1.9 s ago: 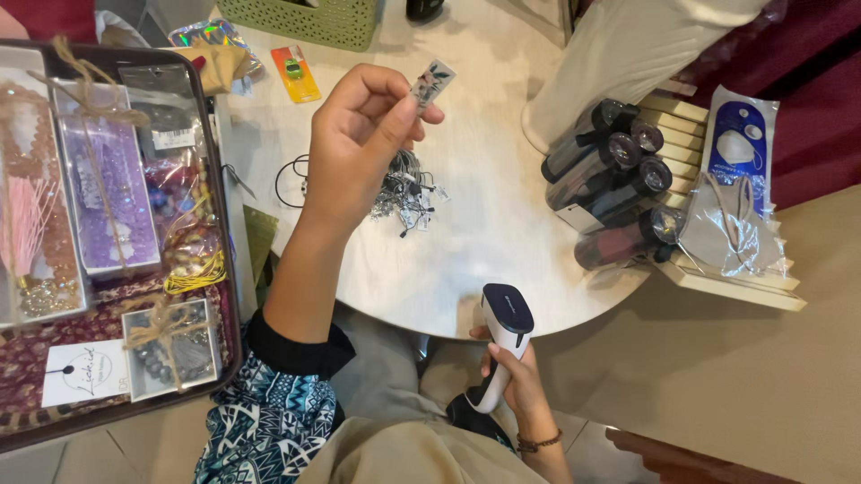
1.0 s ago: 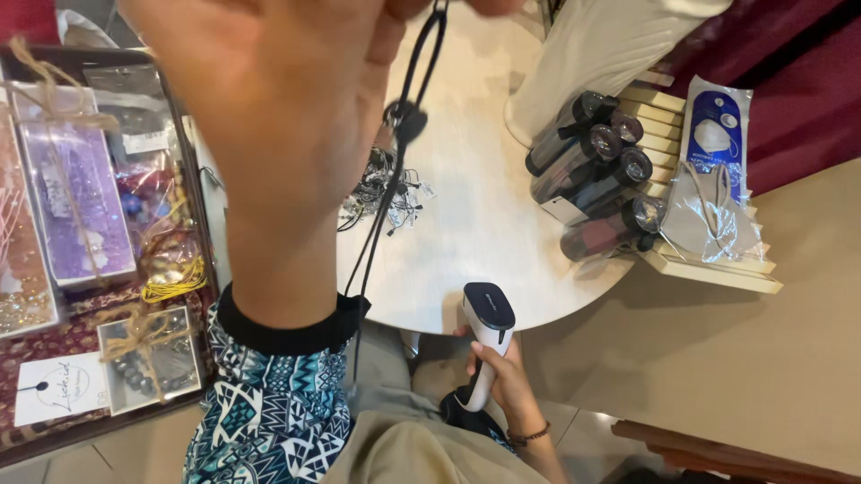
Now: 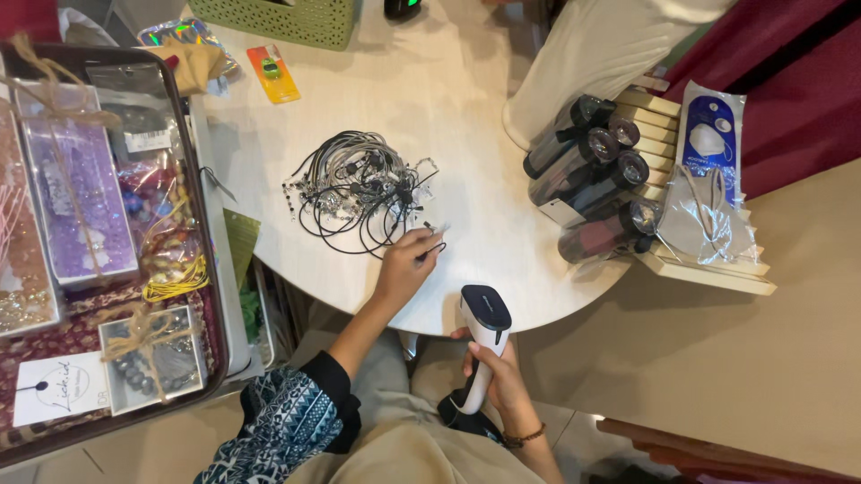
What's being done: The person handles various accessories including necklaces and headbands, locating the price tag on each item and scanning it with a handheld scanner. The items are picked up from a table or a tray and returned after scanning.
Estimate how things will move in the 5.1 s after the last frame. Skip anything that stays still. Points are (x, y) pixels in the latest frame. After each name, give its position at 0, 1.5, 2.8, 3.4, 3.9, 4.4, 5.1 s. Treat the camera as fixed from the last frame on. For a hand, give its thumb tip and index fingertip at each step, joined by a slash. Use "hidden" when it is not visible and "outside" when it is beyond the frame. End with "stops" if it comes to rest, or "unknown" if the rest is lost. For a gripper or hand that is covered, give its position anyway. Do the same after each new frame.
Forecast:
white and black handheld barcode scanner: (484, 343) (466, 337) (476, 355) (475, 358) (458, 331) (426, 336) (314, 353)
black cord necklace with metal pendant: (401, 229) (403, 233) (405, 235) (380, 261) (385, 274) (477, 236) outside
left hand: (435, 251)/(441, 234) (427, 257)/(436, 239) (424, 256)/(433, 243) (379, 291)/(389, 291) (435, 293)/(439, 292) (462, 276)/(488, 260) unknown
right hand: (470, 344)/(469, 318) (447, 351)/(455, 332) (459, 368)/(456, 355) (457, 368)/(456, 358) (450, 348)/(433, 324) (412, 325)/(386, 308) (372, 395)/(268, 349)

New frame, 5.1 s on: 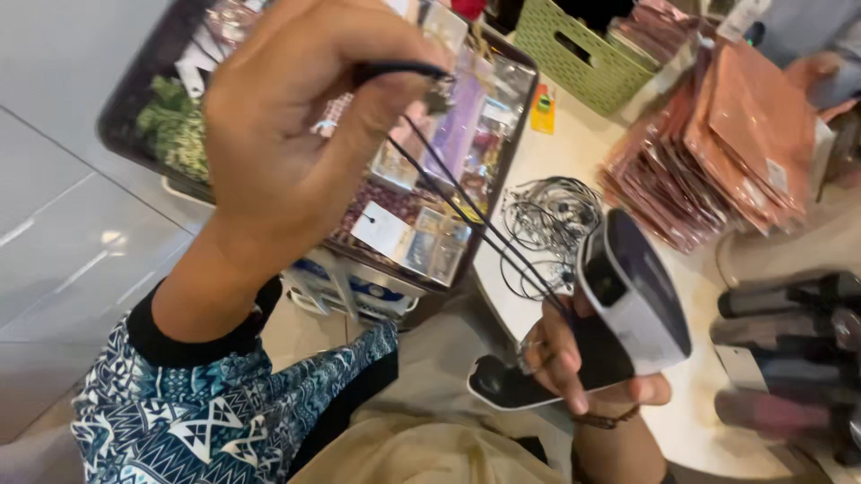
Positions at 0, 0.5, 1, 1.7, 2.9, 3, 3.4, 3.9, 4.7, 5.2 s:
white and black handheld barcode scanner: (608, 329) (343, 17) (362, 25) (541, 162) (673, 434) (673, 436) (666, 438) (655, 447) (715, 436) (766, 466)
black cord necklace with metal pendant: (471, 208) (274, 24) (297, 38) (291, 41) hidden hidden hidden hidden hidden hidden
black cord necklace with silver beads: hidden hidden hidden hidden (537, 274) (539, 279) (529, 285) (598, 286) (712, 309) (702, 352)
left hand: (417, 77)/(433, 63) (270, 16)/(256, 14) (243, 23)/(254, 7) (212, 74)/(207, 21) (542, 314)/(545, 308) (542, 322)/(546, 319) (515, 313)/(521, 310) (613, 277)/(615, 279) (718, 305)/(710, 324) (683, 289)/(692, 298)
right hand: (635, 388)/(575, 305) outside outside (547, 146)/(514, 114) (682, 426)/(676, 408) (682, 428)/(675, 411) (675, 431)/(668, 413) (662, 436)/(655, 420) (710, 460)/(721, 393) outside/(775, 436)

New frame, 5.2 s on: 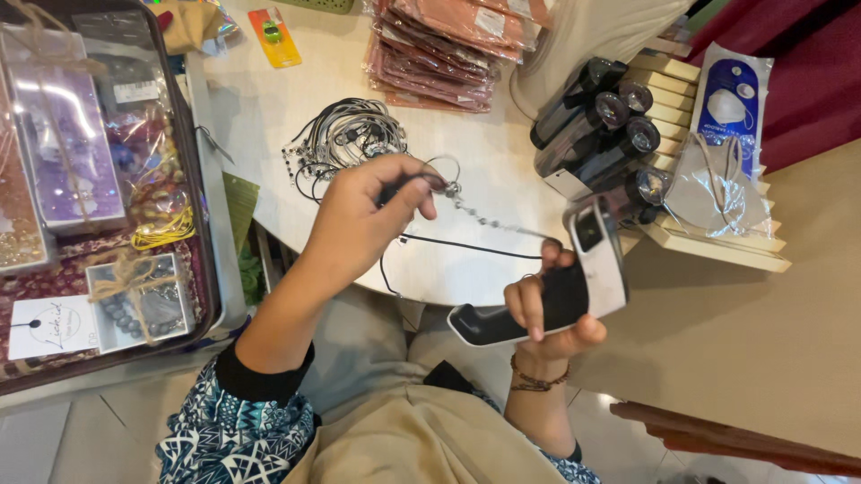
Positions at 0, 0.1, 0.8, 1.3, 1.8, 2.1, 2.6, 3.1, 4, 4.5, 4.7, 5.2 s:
white and black handheld barcode scanner: (568, 289) (586, 295) (584, 313) (536, 302) (524, 301) (522, 299) (507, 303) (487, 319) (498, 326) (501, 317) (498, 317) (453, 297)
black cord necklace with silver beads: (474, 226) (479, 217) (475, 256) (468, 251) (463, 273) (461, 274) (452, 271) (447, 274) (445, 276) (444, 276) (443, 275) (419, 265)
left hand: (423, 180)/(437, 182) (386, 164)/(408, 162) (410, 215)/(416, 190) (414, 209)/(432, 198) (442, 249)/(442, 233) (436, 260)/(441, 257) (430, 263)/(443, 251) (423, 261)/(441, 255) (421, 261)/(440, 255) (422, 261)/(441, 256) (423, 259)/(441, 254) (432, 254)/(430, 250)
right hand: (588, 325)/(563, 260) (608, 333)/(593, 268) (610, 351)/(597, 300) (534, 298)/(532, 275) (517, 292)/(516, 275) (512, 287)/(512, 274) (489, 318)/(483, 304) (473, 352)/(471, 342) (489, 358)/(485, 345) (492, 349)/(488, 339) (490, 348)/(485, 335) (442, 313)/(446, 280)

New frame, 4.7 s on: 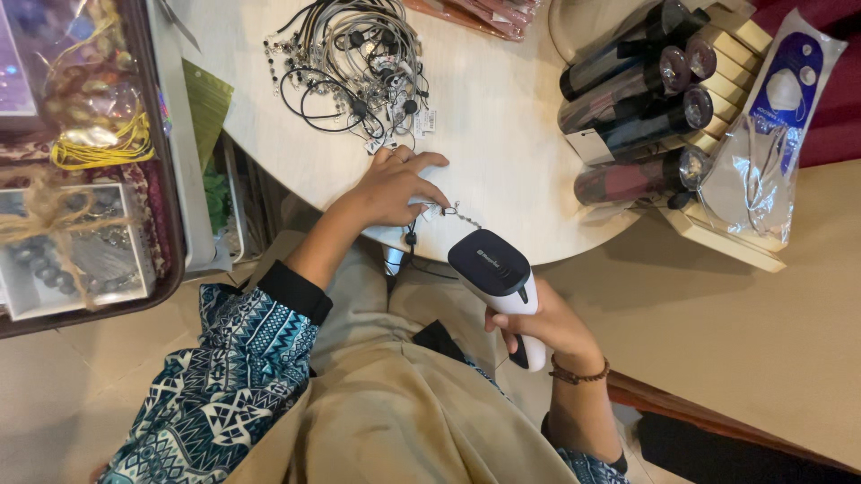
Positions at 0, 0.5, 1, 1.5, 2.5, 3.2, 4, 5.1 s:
white and black handheld barcode scanner: (504, 290) (452, 258) (443, 247) (393, 298) hidden outside (541, 218) (541, 272)
black cord necklace with silver beads: (439, 229) (412, 213) (435, 189) (343, 265) hidden outside hidden hidden
left hand: (422, 209)/(443, 207) (430, 203)/(427, 199) (445, 173)/(426, 187) (275, 282)/(310, 262) unknown
right hand: (492, 323)/(486, 307) (438, 274)/(446, 238) (455, 267)/(431, 225) (418, 338)/(379, 291) unknown

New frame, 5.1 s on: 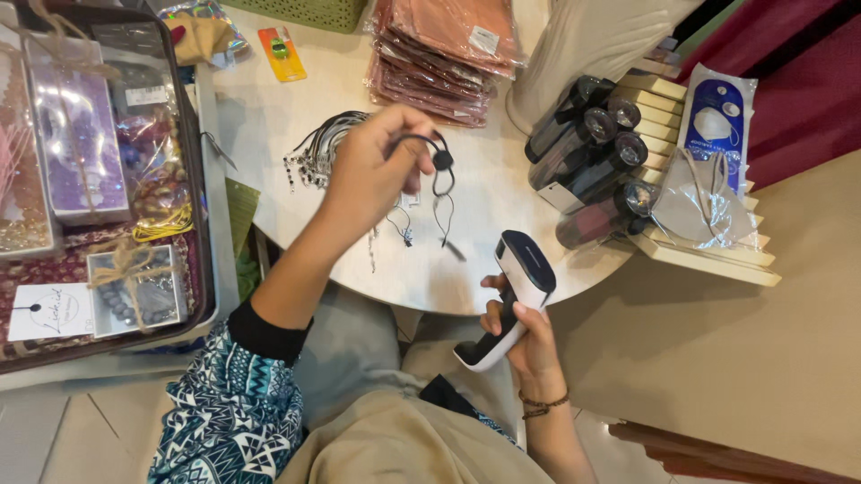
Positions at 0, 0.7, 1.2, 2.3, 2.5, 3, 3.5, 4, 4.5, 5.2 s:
white and black handheld barcode scanner: (515, 300) (525, 265) (527, 246) (482, 293) (483, 300) (466, 309) (460, 346) (472, 342) (466, 340) (475, 326)
black cord necklace with round slider and charm: (439, 181) (459, 242) (466, 248) (429, 230) (428, 233) (427, 234) (424, 235) (423, 235) (423, 236) (436, 241)
left hand: (424, 131)/(434, 136) (440, 261)/(456, 232) (475, 284)/(483, 282) (430, 252)/(434, 222) (420, 249)/(431, 228) (427, 242)/(440, 239) (423, 243)/(447, 251) (422, 244)/(448, 250) (416, 240)/(433, 251) (443, 267)/(451, 254)
right hand: (516, 304)/(498, 271) (548, 305)/(498, 218) (554, 260)/(505, 184) (467, 294)/(462, 284) (469, 304)/(463, 290) (435, 343)/(443, 329) (458, 393)/(460, 361) (458, 385)/(460, 378) (452, 380)/(453, 363) (459, 360)/(461, 344)

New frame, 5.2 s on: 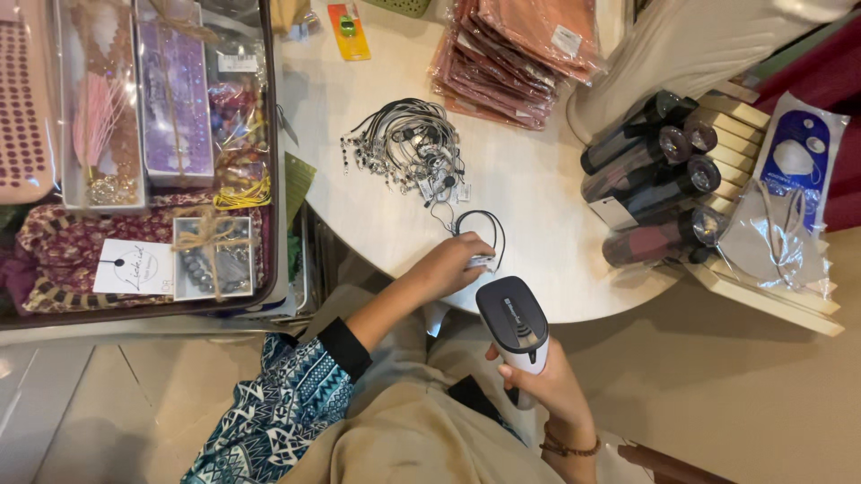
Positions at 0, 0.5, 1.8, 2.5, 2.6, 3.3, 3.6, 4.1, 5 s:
white and black handheld barcode scanner: (517, 336) (517, 335) (455, 333) (148, 177) (104, 157) (242, 178) (451, 185) (589, 320) (548, 335)
black cord necklace with round slider and charm: (480, 242) (495, 245) (350, 319) outside outside outside hidden hidden hidden
left hand: (484, 270)/(494, 257) (492, 275)/(501, 272) (323, 325)/(330, 304) outside outside outside outside (448, 236)/(463, 227) (445, 282)/(444, 276)
right hand: (498, 368)/(499, 351) (497, 362)/(498, 351) (451, 379)/(422, 303) (175, 195)/(123, 189) (112, 151)/(72, 161) (265, 191)/(224, 180) (478, 206)/(422, 169) (610, 325)/(575, 286) (564, 333)/(535, 303)

